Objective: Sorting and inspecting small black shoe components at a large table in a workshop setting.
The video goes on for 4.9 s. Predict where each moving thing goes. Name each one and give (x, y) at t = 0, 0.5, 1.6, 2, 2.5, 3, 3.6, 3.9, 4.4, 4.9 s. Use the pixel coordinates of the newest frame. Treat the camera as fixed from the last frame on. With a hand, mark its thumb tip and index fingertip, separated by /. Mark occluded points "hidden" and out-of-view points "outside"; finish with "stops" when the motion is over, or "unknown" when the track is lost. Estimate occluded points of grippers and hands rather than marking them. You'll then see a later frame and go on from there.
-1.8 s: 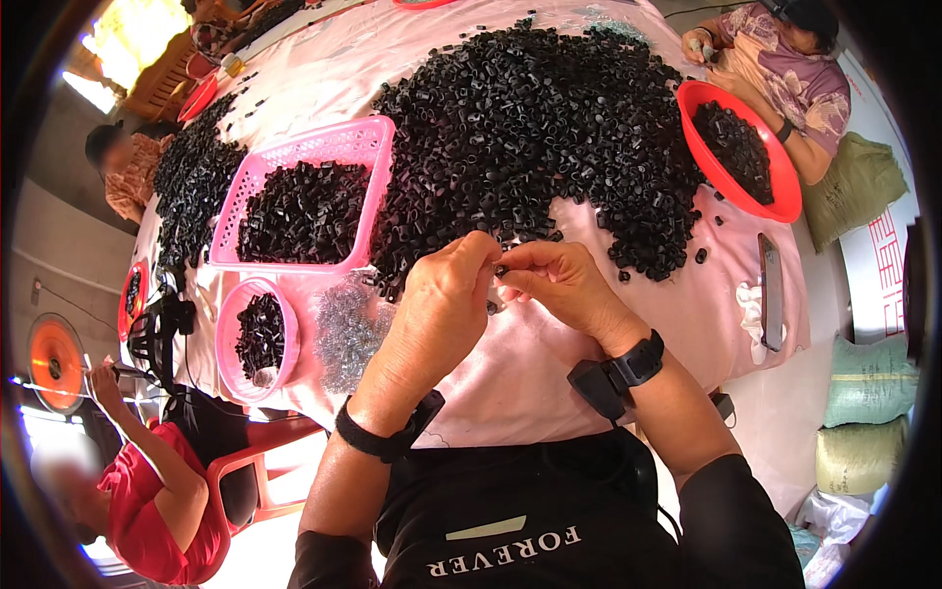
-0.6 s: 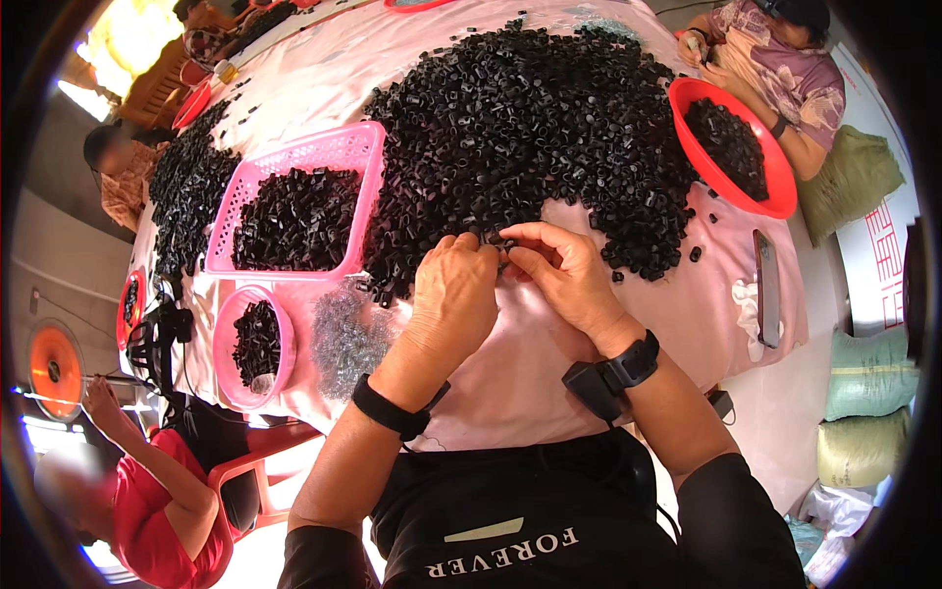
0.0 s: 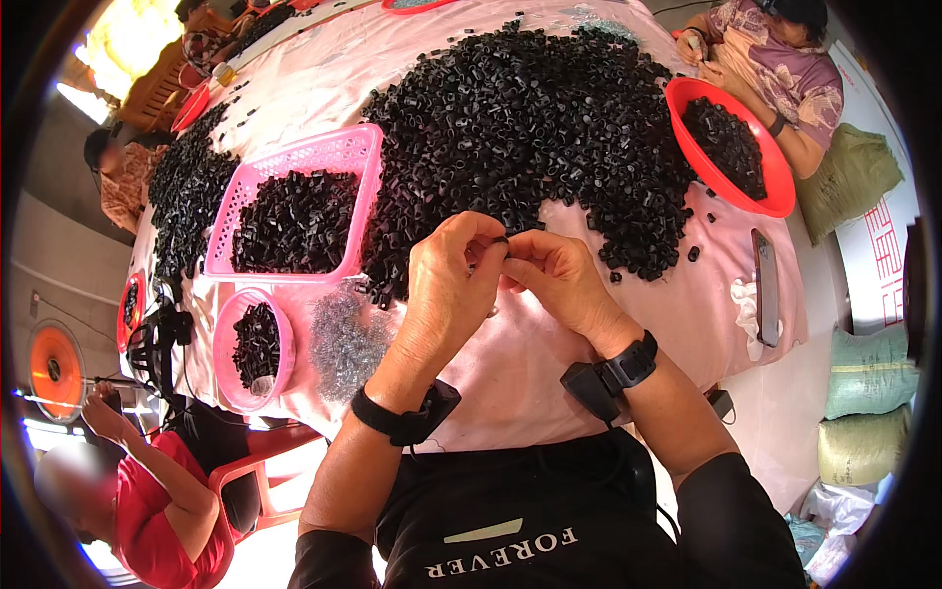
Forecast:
small black plastic piece: (502, 243) (505, 255) (515, 257) (515, 258) hidden hidden hidden hidden hidden hidden
small black plastic piece: hidden hidden hidden hidden hidden hidden (499, 256) (504, 254) (506, 250) (497, 275)
left hand: (496, 246)/(495, 237) (494, 253)/(494, 242) (514, 275)/(511, 236) (516, 275)/(513, 235) (420, 221)/(401, 196) (464, 320)/(475, 304) (451, 258)/(459, 246) (407, 326)/(407, 316) (431, 327)/(429, 318) (459, 284)/(461, 273)
right hand: (503, 262)/(494, 255) (508, 253)/(495, 254) (514, 250)/(502, 263) (518, 249)/(507, 265) (536, 220)/(512, 239) (520, 235)/(511, 245) (505, 261)/(492, 248) (505, 261)/(493, 247) (505, 259)/(495, 249) (493, 286)/(488, 271)

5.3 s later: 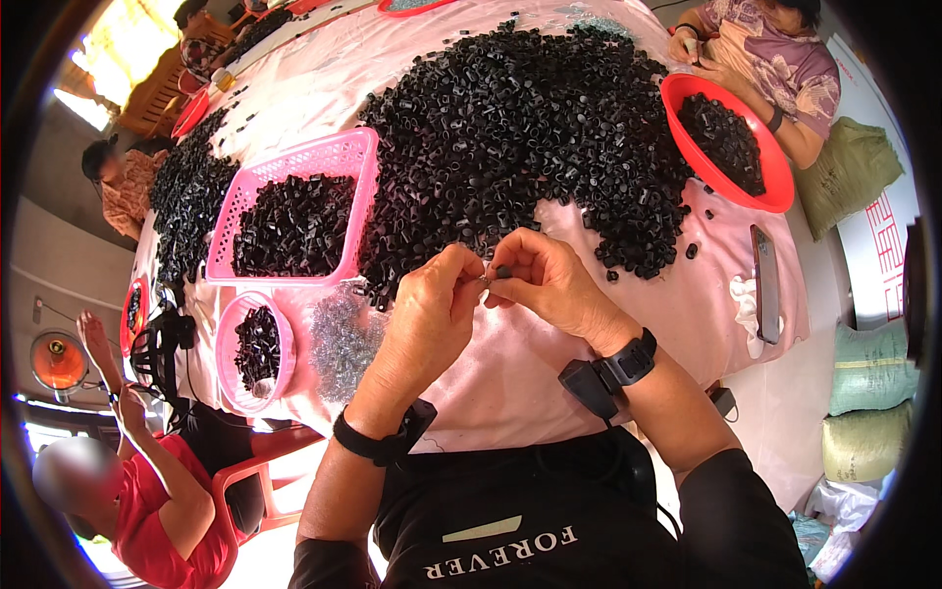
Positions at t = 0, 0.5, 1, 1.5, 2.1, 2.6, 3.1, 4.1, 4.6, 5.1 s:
small black plastic piece: (503, 272) (506, 271) (505, 266) (508, 266) (506, 269) (506, 264) (508, 268) (518, 260) stops

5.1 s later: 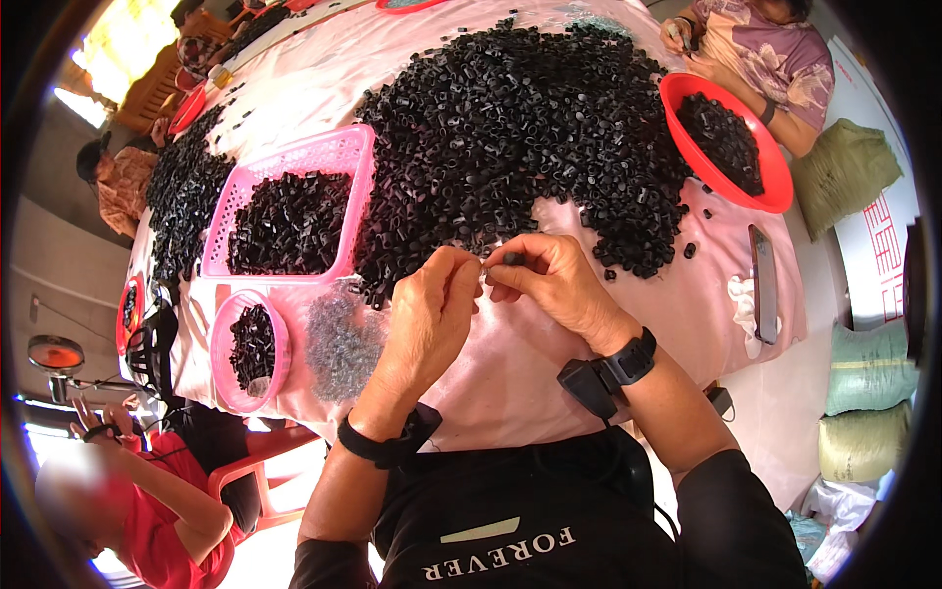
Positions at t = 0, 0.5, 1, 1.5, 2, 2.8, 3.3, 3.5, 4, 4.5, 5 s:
small black plastic piece: (514, 259) (511, 262) (505, 271) (498, 268) (491, 264) (493, 265) (499, 253) (507, 240) (509, 236) (506, 239) (498, 247)
left hand: (473, 268)/(475, 274) (471, 275)/(471, 282) (470, 271)/(467, 273) (465, 269)/(463, 271) (463, 258)/(464, 255) (471, 265)/(468, 267) (484, 252)/(486, 243) (456, 244)/(460, 237) (462, 276)/(467, 263) (469, 277)/(480, 260) (487, 247)/(487, 232)
right hand: (490, 270)/(484, 265) (489, 273)/(480, 268) (484, 285)/(476, 278) (484, 281)/(469, 271) (489, 274)/(472, 260) (490, 277)/(476, 261) (495, 262)/(483, 250) (502, 252)/(500, 243) (505, 244)/(502, 238) (505, 247)/(500, 238) (494, 262)/(487, 260)

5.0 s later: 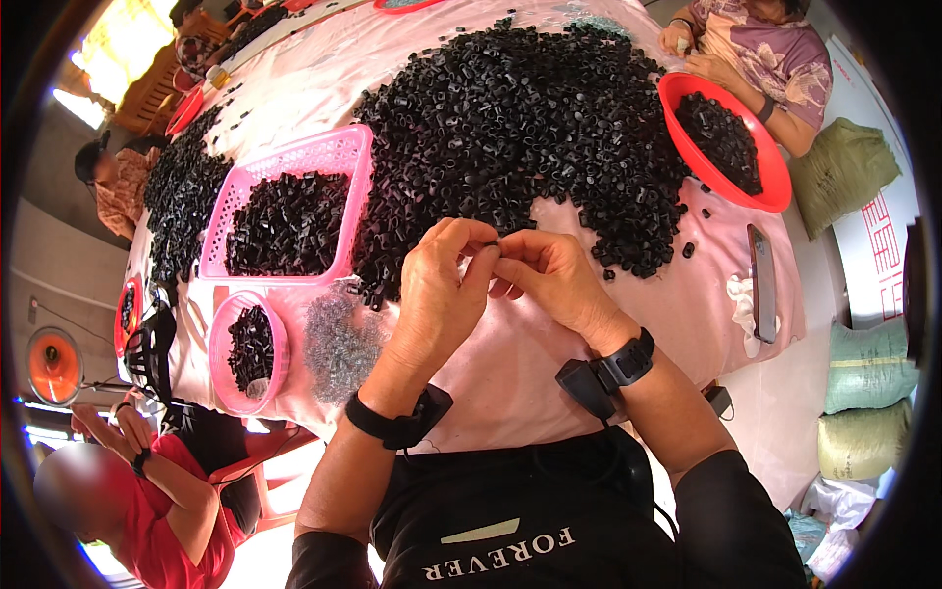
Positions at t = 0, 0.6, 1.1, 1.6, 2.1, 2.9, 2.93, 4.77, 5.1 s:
left hand: (486, 247)/(486, 232) (484, 251)/(486, 243) (508, 276)/(502, 236) (505, 274)/(499, 234) (503, 274)/(493, 232) (361, 210)/(353, 181) (382, 220)/(380, 197) (459, 278)/(468, 266) (384, 318)/(387, 310)
right hand: (492, 262)/(486, 260) (499, 252)/(485, 257) (505, 247)/(493, 258) (505, 251)/(491, 262) (503, 250)/(489, 268) (534, 217)/(518, 220) (535, 214)/(519, 218) (505, 248)/(510, 239) (506, 246)/(507, 237)

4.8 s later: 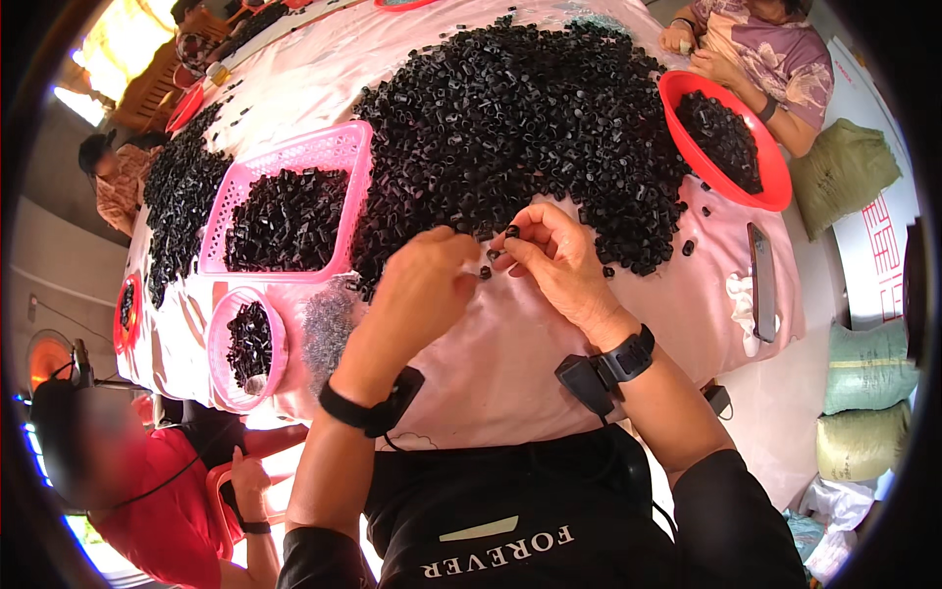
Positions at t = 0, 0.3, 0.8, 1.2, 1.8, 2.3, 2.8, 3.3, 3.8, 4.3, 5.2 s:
small black plastic piece: (512, 233) (508, 230) (504, 232) (498, 241) (487, 255) (491, 252) (501, 243) (503, 237) (515, 221) (519, 215) (496, 237)
left hand: (457, 271)/(466, 258) (382, 311)/(385, 303) (391, 303)/(397, 290) (445, 322)/(446, 313) (468, 253)/(471, 244) (473, 248)/(478, 240) (483, 231)/(482, 232) (491, 242)/(489, 238) (458, 248)/(469, 236) (475, 268)/(482, 256) (483, 234)/(496, 218)
right hand: (504, 240)/(508, 232) (504, 239)/(506, 230) (502, 240)/(497, 228) (497, 252)/(491, 238) (487, 265)/(483, 253) (488, 262)/(485, 255) (494, 253)/(492, 245) (497, 247)/(498, 242) (509, 230)/(511, 221) (513, 223)/(515, 218) (494, 250)/(491, 244)

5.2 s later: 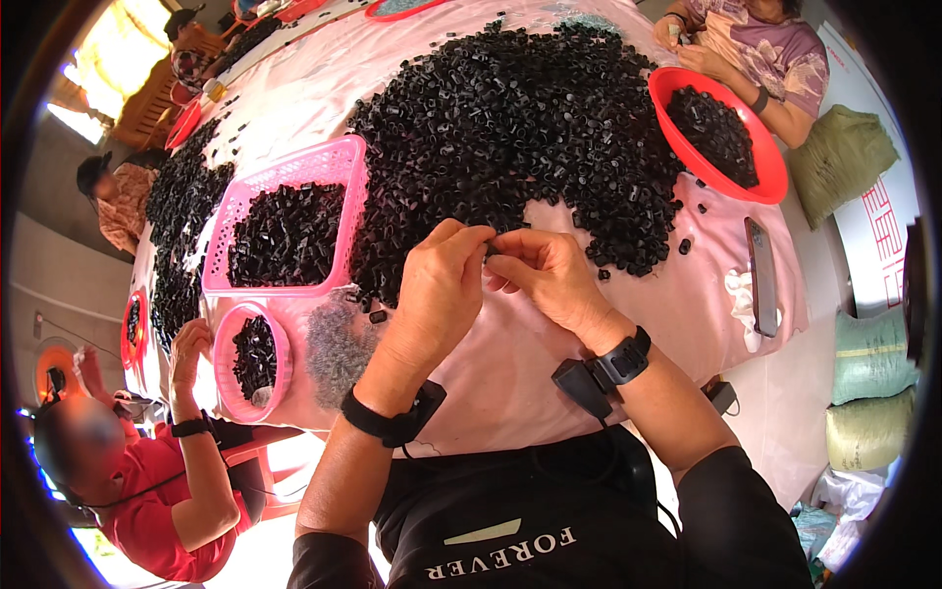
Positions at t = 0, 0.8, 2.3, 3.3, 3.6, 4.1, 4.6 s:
small black plastic piece: hidden hidden hidden (502, 247) (516, 231) stops
left hand: (477, 246)/(488, 230) (497, 268)/(493, 231) (487, 284)/(496, 265) (471, 302)/(479, 289) (436, 257)/(452, 228) (445, 256)/(470, 231) (437, 264)/(460, 242)
right hand: (489, 262)/(486, 255) (496, 248)/(487, 256) (520, 228)/(507, 226) (505, 253)/(492, 245) (518, 236)/(509, 225) (520, 229)/(511, 224) (521, 229)/(511, 222)

